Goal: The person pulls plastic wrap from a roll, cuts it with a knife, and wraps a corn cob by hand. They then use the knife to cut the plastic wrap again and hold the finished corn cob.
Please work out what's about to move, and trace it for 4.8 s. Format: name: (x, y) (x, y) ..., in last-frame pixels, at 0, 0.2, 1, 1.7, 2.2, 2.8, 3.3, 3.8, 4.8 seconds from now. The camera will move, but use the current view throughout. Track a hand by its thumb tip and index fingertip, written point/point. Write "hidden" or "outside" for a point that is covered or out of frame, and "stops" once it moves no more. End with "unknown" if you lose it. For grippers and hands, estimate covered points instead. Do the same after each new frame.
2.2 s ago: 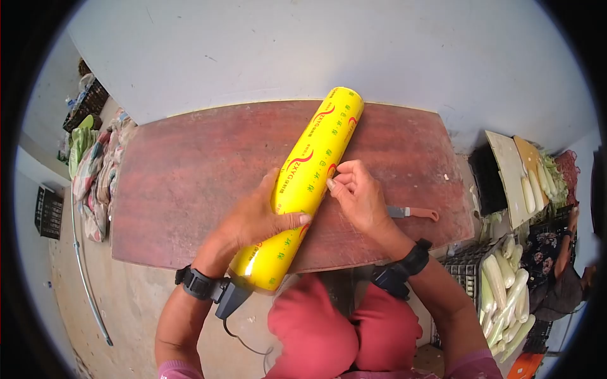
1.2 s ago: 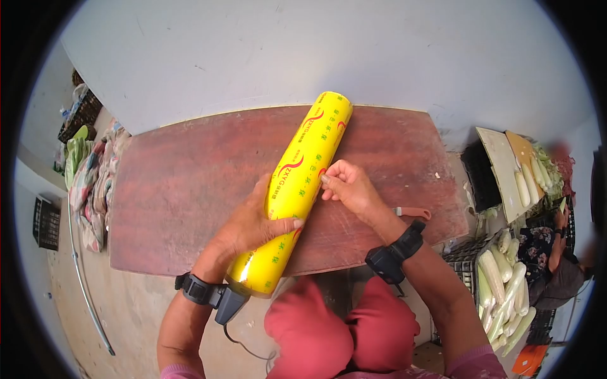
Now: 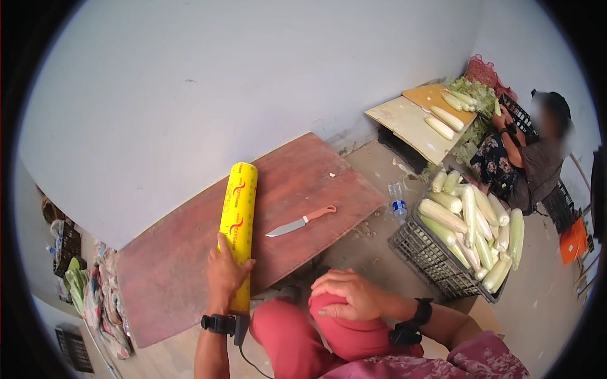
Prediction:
yellow plastic wrap roll: (237, 230) (245, 230) (249, 236) (254, 232) (244, 246) (235, 248) (219, 227) (237, 248) (235, 261)
left hand: (252, 263)/(217, 235) (254, 266)/(223, 233) (256, 266)/(223, 235) (259, 270)/(227, 237) (242, 285)/(213, 252) (204, 300)/(204, 300) (154, 285)/(167, 277) (151, 278)/(166, 275) (207, 291)/(213, 290)
right hand: (322, 312)/(317, 295) (333, 306)/(329, 291) (400, 300)/(399, 283) (359, 295)/(360, 283) (290, 225)/(290, 199) (268, 179)/(276, 172) (286, 155)/(285, 151) (326, 181)/(323, 161) (297, 227)/(295, 214)

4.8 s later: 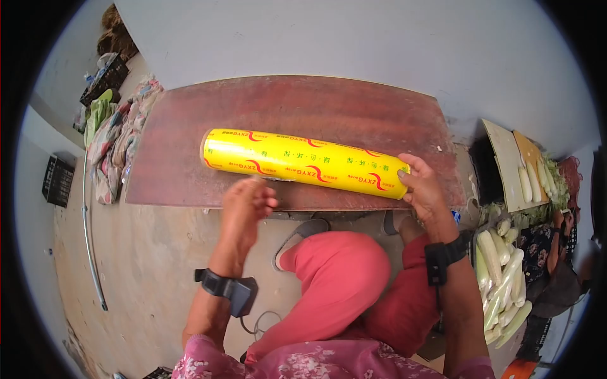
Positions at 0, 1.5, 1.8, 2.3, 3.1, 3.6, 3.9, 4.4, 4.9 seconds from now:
left hand: (257, 177)/(264, 180) (305, 183)/(307, 183) (319, 179)/(322, 180) (339, 176)/(337, 179) (343, 177)/(346, 186) (350, 191)/(344, 188) (351, 190)/(345, 189) (349, 184)/(353, 193) (352, 176)/(361, 195)
right hand: (399, 172)/(399, 158) (399, 162)/(401, 154) (401, 165)/(401, 157) (400, 173)/(401, 163) (402, 179)/(398, 174) (399, 177)/(394, 174) (389, 174)/(388, 172) (380, 183)/(386, 169) (376, 202)/(393, 160)

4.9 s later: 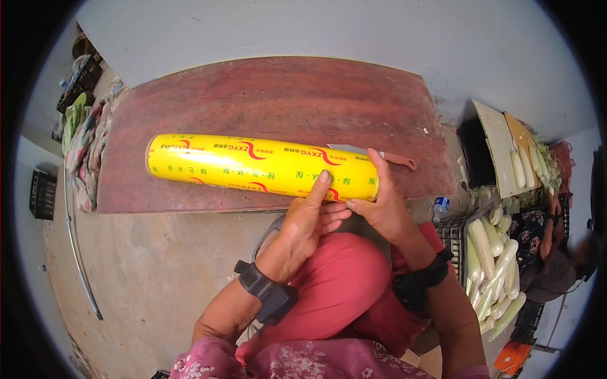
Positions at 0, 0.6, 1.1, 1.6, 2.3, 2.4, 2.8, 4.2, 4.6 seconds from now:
yellow plastic wrap roll: (264, 167) (263, 168) (259, 165) (257, 165) (259, 156) (260, 152) (260, 151) (262, 142) (263, 141)
left hand: (322, 171)/(336, 189) (324, 180)/(335, 198) (325, 180)/(335, 193) (270, 166)/(313, 185) (301, 166)/(311, 184) (297, 178)/(297, 184) (245, 172)/(203, 156) (227, 162)/(221, 153) (226, 164)/(226, 158)
right hand: (352, 199)/(372, 149) (357, 171)/(351, 167) (358, 179)/(353, 167) (361, 176)/(355, 167) (362, 165)/(356, 161) (367, 157)/(358, 156) (368, 156)/(359, 156) (373, 152)/(365, 146) (373, 151)/(365, 144)

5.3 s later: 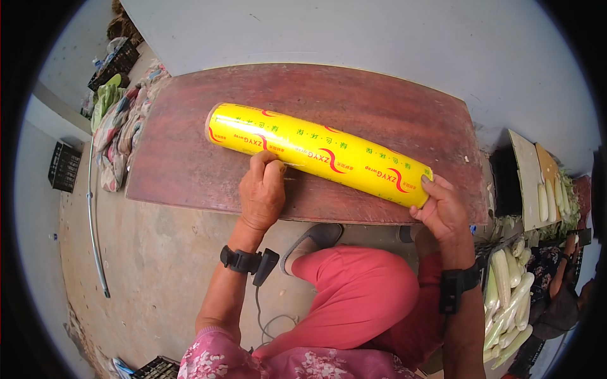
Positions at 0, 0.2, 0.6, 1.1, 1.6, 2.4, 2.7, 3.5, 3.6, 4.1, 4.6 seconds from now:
left hand: (281, 168)/(280, 162) (277, 166)/(274, 159) (276, 160)/(277, 154) (268, 158)/(272, 162) (273, 158)/(276, 158) (273, 161)/(271, 166) (274, 162)/(270, 164) (279, 168)/(281, 163) (278, 171)/(280, 167) (294, 173)/(291, 168) (304, 172)/(299, 166)

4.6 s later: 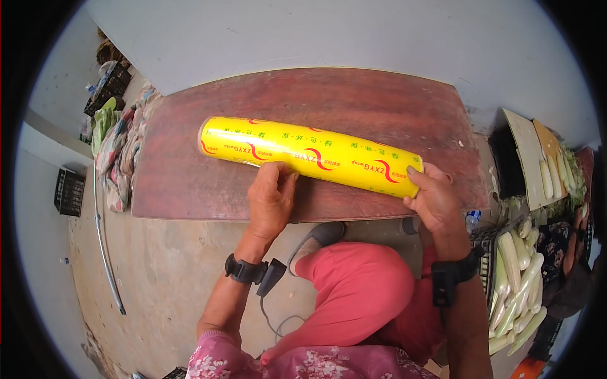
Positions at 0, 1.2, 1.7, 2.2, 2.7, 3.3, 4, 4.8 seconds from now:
yellow plastic wrap roll: (312, 154) (315, 154) (317, 154) (317, 154) (313, 154) (292, 149) stops
right hand: (410, 167)/(406, 162) (410, 166)/(405, 161) (408, 167)/(405, 163) (409, 168)/(405, 163) (417, 167)/(431, 146) (299, 154)/(290, 157) (294, 165)/(292, 164) (298, 173)/(300, 170)

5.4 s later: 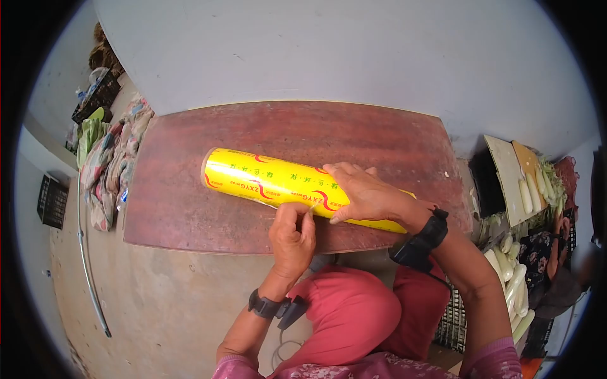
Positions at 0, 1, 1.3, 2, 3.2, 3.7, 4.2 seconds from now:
yellow plastic wrap roll: (308, 189) (316, 191) (317, 192) (323, 188) (328, 186) stops
right hand: (334, 223)/(328, 168) (335, 214)/(325, 195) (345, 215)/(341, 210) (355, 215)/(354, 211) (391, 208)/(397, 202) (397, 219)/(402, 212) (399, 224)/(402, 222)

